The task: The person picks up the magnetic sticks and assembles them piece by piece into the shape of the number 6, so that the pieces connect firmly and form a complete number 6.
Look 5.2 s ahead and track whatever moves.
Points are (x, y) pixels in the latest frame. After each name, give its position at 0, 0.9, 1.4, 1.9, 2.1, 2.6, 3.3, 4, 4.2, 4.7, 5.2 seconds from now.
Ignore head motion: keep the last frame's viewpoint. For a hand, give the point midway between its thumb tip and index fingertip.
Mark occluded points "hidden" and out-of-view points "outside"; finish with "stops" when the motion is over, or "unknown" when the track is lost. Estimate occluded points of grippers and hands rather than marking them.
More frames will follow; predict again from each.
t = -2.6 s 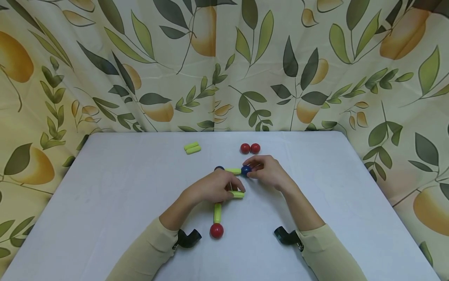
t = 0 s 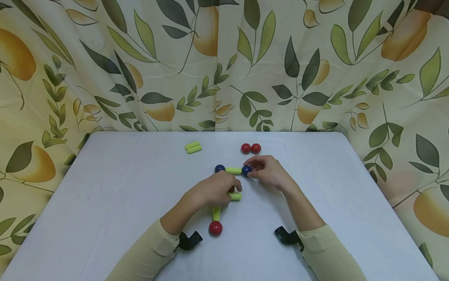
lime green magnetic stick: (194, 149) (194, 150) (194, 150) (194, 151) (193, 152) (193, 151) (193, 152) (203, 158) (207, 162) (218, 172) (229, 187)
left hand: (244, 195) (226, 162) (208, 152) (205, 153) (205, 153) (204, 151) (203, 150) (213, 158) (218, 161) (230, 172) (241, 188)

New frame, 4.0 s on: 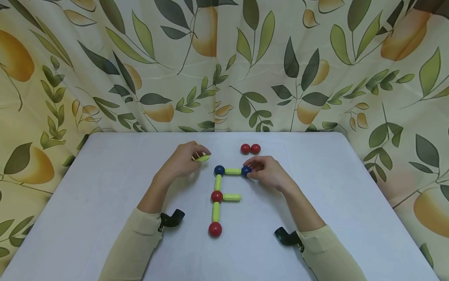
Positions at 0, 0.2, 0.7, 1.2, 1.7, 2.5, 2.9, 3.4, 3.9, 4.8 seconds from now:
lime green magnetic stick: (202, 158) (206, 163) (218, 173) (229, 188) (235, 201) (235, 221) (234, 226) stops
left hand: (213, 159) (218, 162) (230, 173) (241, 189) (245, 201) (246, 222) (245, 227) stops

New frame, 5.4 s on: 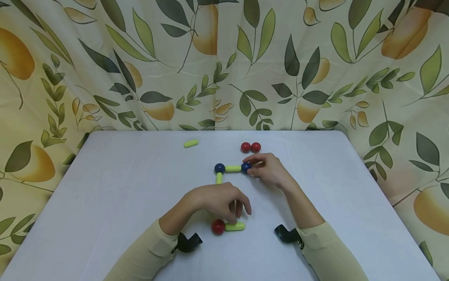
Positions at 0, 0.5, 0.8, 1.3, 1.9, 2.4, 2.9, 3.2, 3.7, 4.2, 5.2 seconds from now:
red magnetic ball: (256, 147) (256, 147) (256, 147) (256, 147) (256, 147) (256, 147) (256, 147) (256, 147) (256, 147) (258, 150) (258, 167)
left hand: (250, 218) (239, 170) (231, 162) (227, 167) stops
right hand: (254, 166) (254, 166) (254, 167) (254, 167) (254, 167) (263, 158) (266, 144) (264, 145) (264, 146) (266, 148) (265, 167)

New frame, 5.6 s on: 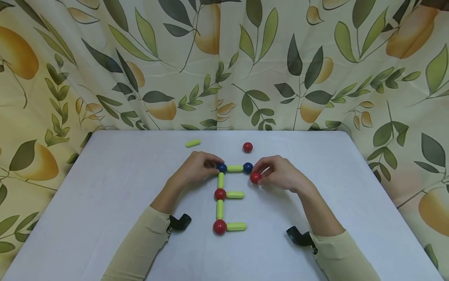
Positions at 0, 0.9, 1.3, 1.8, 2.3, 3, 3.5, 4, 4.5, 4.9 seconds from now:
red magnetic ball: (256, 177) (252, 192) stops
left hand: (230, 167) (229, 168) (229, 168) (229, 168) (229, 168) (229, 168) (229, 167) (229, 167) (228, 168) (219, 159)
right hand: (263, 177) (259, 192) (258, 193) (257, 193) (258, 191) (261, 166) (257, 165) stops

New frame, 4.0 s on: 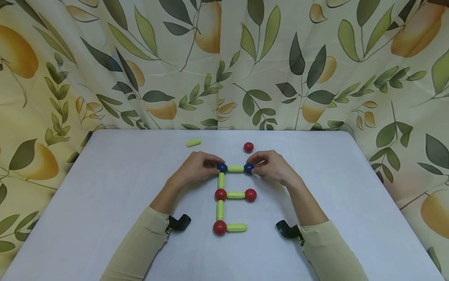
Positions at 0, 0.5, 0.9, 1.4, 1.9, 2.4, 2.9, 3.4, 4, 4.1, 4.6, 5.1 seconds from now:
lime green magnetic stick: (194, 143) (194, 143) (194, 143) (194, 143) (194, 142) (194, 142) (193, 144) (196, 147) (202, 154) (206, 157) (217, 171) (232, 185)
left hand: (230, 167) (229, 168) (219, 159) (206, 143) (206, 141) (203, 142) (203, 144) (207, 148) (213, 155) (216, 157) (228, 168) (242, 182)

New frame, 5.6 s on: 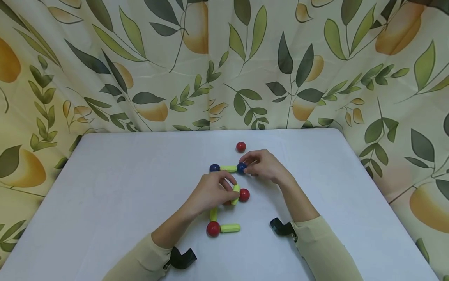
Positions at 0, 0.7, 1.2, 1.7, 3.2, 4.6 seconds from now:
lime green magnetic stick: (235, 194) (243, 208) (246, 211) stops
left hand: (246, 190) (253, 203) (255, 207) (255, 207) (249, 196) (224, 168)

